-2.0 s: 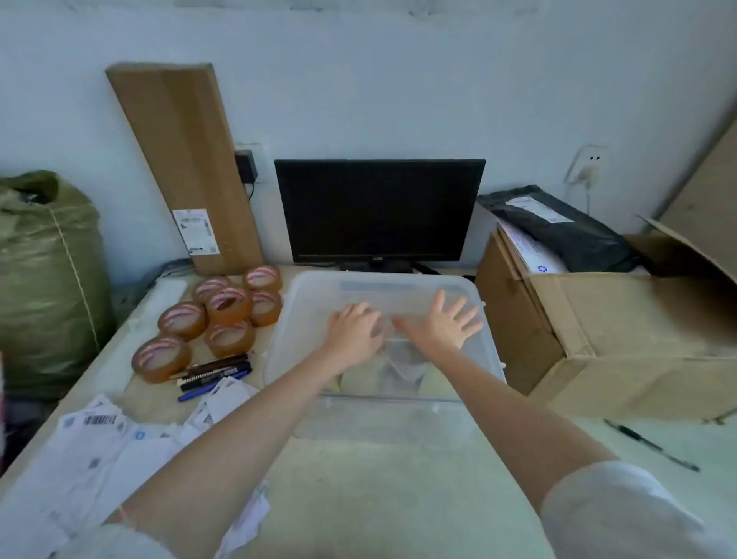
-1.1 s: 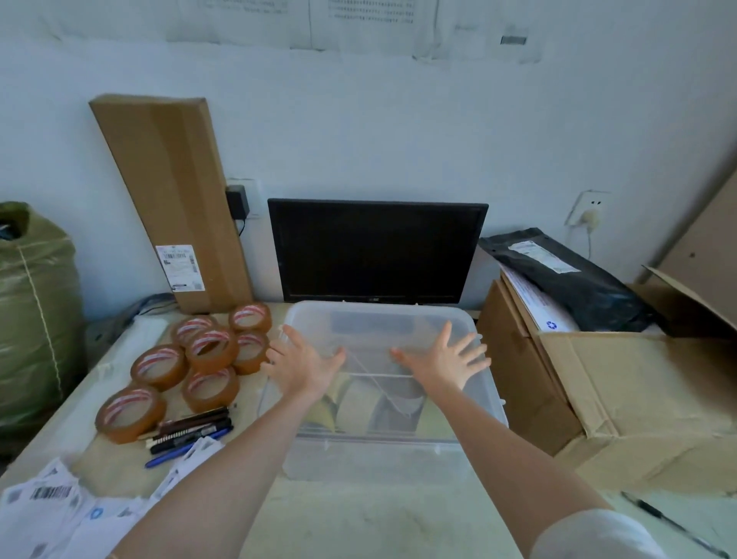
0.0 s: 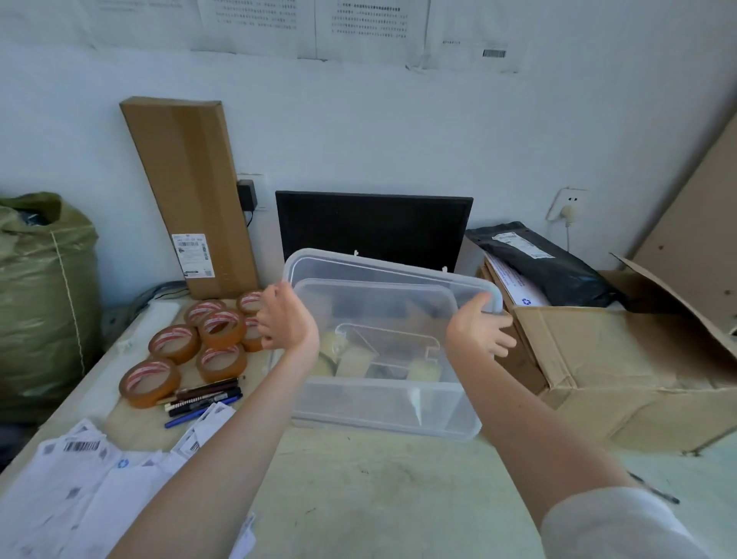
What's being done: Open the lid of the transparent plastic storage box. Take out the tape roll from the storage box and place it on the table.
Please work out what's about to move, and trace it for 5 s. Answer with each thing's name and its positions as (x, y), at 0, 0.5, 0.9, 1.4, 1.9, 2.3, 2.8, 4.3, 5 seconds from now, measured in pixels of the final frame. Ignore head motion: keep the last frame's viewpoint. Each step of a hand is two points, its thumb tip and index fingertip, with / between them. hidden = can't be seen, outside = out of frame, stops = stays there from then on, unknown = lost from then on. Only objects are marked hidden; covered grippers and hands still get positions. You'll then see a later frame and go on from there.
transparent plastic box lid: (386, 342) (369, 407) (367, 424) (362, 513) (359, 501) stops
yellowish tape roll: (332, 346) (332, 346) (332, 346) (332, 346) (332, 346) (332, 345) (332, 344) (528, 425) (531, 500)
pale yellowish tape roll: (354, 363) (354, 363) (354, 363) (354, 363) (354, 363) (354, 362) (354, 361) (592, 367) (601, 502)
left hand: (276, 286)/(277, 289) (258, 374)/(268, 377) (255, 414)/(252, 422) (261, 522)/(242, 527) (314, 509)/(307, 514) (357, 347)/(360, 355) (350, 361)/(344, 331) (532, 414)/(517, 407) (554, 518)/(525, 481)
right hand: (490, 299)/(501, 319) (502, 386)/(486, 391) (485, 419)/(479, 426) (421, 519)/(443, 492) (384, 475)/(396, 465) (369, 337)/(362, 344) (343, 354)/(359, 339) (529, 361)/(524, 348) (559, 502)/(555, 489)

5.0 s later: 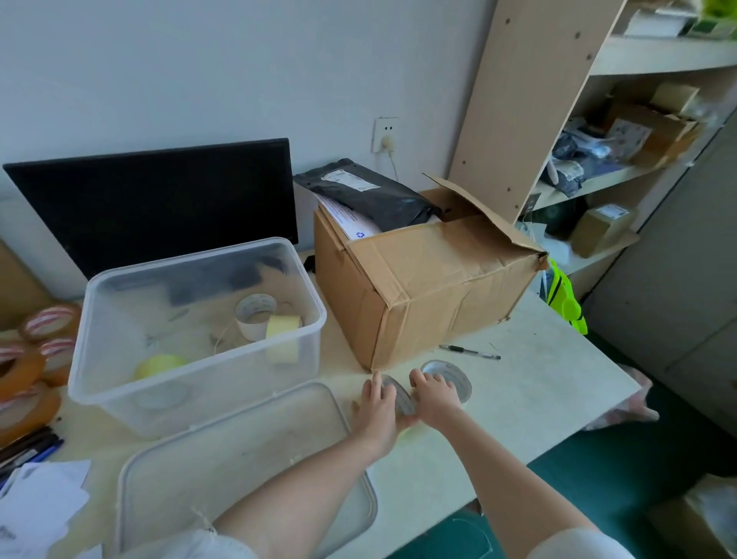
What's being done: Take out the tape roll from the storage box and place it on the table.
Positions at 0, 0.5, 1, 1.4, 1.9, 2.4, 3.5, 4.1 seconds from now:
pale yellowish tape roll: (446, 383) (437, 377) hidden hidden hidden hidden (432, 369) (432, 369)
yellowish tape roll: (161, 380) (161, 380) (161, 380) (169, 378) (178, 375) (202, 276) (414, 483) (420, 455)
yellowish tape roll: (283, 338) (283, 338) (283, 338) (283, 338) (291, 328) (261, 278) (448, 415) (442, 407)
left hand: (415, 412)/(391, 392) (380, 438)/(374, 419) (349, 341)/(350, 356) (195, 337)/(194, 335) (177, 368)/(169, 353) (175, 269)/(179, 264) (396, 470)/(381, 444) (392, 441)/(391, 445)
right hand: (418, 397)/(413, 388) (415, 395)/(406, 374) (360, 304)/(358, 306) (244, 318)/(243, 310) (262, 339)/(266, 318) (256, 284)/(266, 282) (453, 425)/(450, 408) (443, 407)/(449, 387)

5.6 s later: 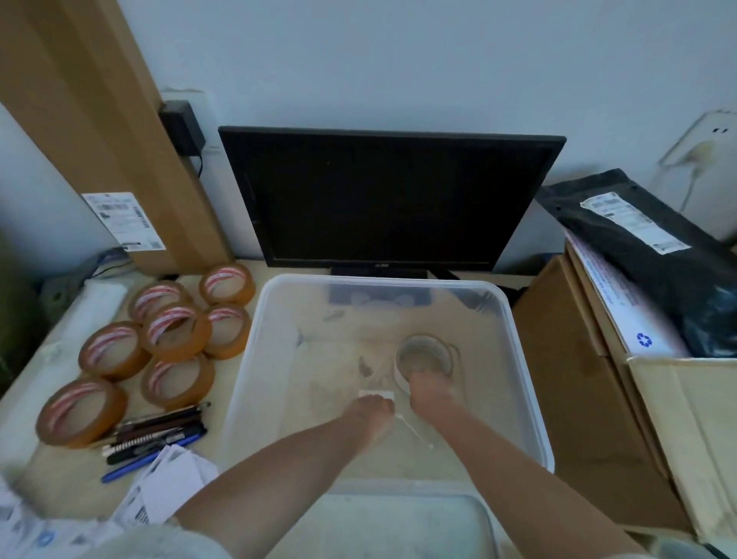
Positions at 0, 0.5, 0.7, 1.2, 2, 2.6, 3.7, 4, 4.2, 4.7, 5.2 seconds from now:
white tape roll: (423, 363) (429, 371) (432, 378) (435, 383) (576, 390) outside outside outside outside outside outside
thin white plastic ties: (408, 424) (402, 425) (399, 429) (366, 393) (489, 354) outside outside (653, 553) (611, 540) outside hidden
left hand: (390, 414)/(384, 403) (375, 414)/(372, 393) (369, 445)/(370, 409) (368, 412)/(370, 394) (506, 351)/(522, 359) outside outside/(593, 525) outside outside outside outside
right hand: (420, 388)/(416, 374) (423, 388)/(421, 368) (423, 396)/(421, 378) (422, 403)/(419, 388) (536, 382)/(549, 353) outside outside outside outside/(665, 547) outside/(674, 552) outside/(673, 547)

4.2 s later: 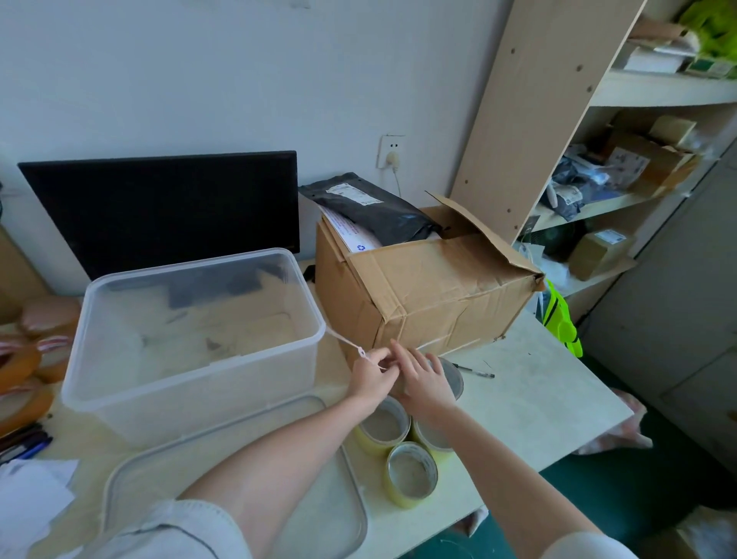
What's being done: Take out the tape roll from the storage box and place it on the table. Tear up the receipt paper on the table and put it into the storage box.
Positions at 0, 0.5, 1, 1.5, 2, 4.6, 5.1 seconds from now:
thin white plastic ties: (366, 354) (377, 384) hidden hidden hidden hidden hidden
small bunch of receipt papers: (32, 498) (32, 498) (32, 498) (32, 498) (29, 519) (178, 359) (164, 360)
left hand: (395, 361)/(399, 359) (392, 396)/(387, 386) (392, 403)/(396, 420) (209, 337)/(216, 341) outside (174, 361)/(155, 369) (117, 314)/(123, 315)
right hand: (395, 404)/(391, 345) (417, 370)/(406, 354) (404, 361)/(395, 344) (187, 293)/(200, 289) outside unknown

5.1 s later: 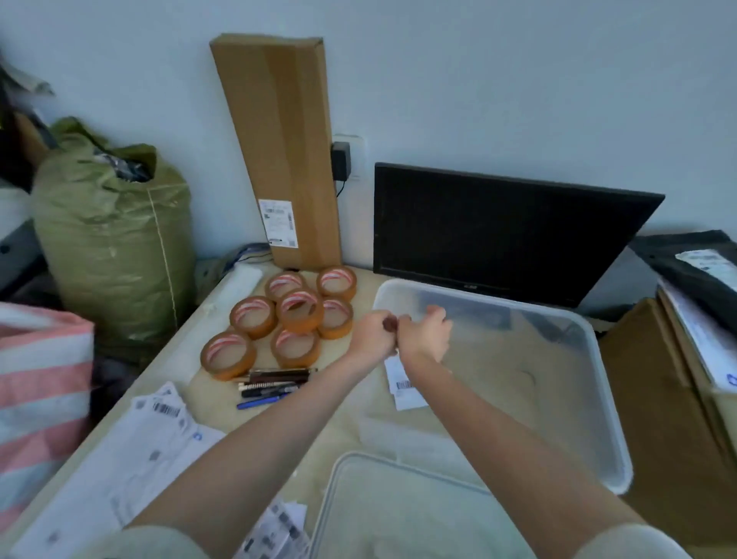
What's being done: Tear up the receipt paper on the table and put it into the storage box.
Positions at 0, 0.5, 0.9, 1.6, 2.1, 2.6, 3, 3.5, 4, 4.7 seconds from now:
bunch of barcode receipt papers: (275, 439) (277, 442) (290, 423) (238, 459) (238, 458) (213, 498) (209, 519) (223, 471) (254, 417) (463, 361)
left hand: (394, 331)/(401, 338) (250, 457)/(232, 447) (275, 446)/(275, 441) (227, 486)/(193, 463) (238, 467)/(220, 459) (198, 488)/(188, 492) (195, 523)/(188, 516) (215, 457)/(216, 450) (249, 395)/(253, 390) (442, 346)/(447, 334)

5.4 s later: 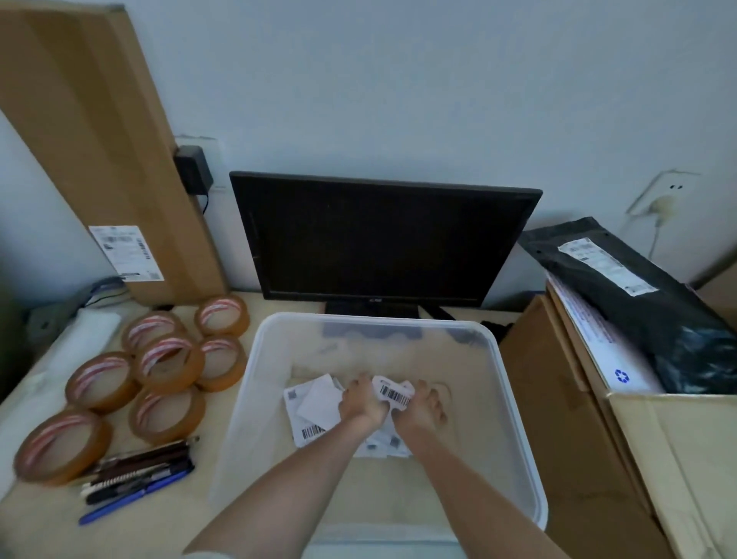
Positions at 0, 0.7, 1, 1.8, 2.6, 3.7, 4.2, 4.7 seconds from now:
stack of printed shipping receipts: outside outside outside outside (105, 456) (418, 464) (418, 482) (418, 482)
left hand: (387, 400)/(371, 383) (173, 433)/(191, 434) outside outside (86, 474)/(90, 440) (403, 477)/(390, 470) (395, 444)/(389, 441) (179, 469)/(191, 439)
right hand: (398, 407)/(419, 384) (167, 460)/(174, 446) outside outside (123, 457)/(126, 420) (441, 445)/(445, 432) (429, 424)/(431, 407) (211, 471)/(218, 443)

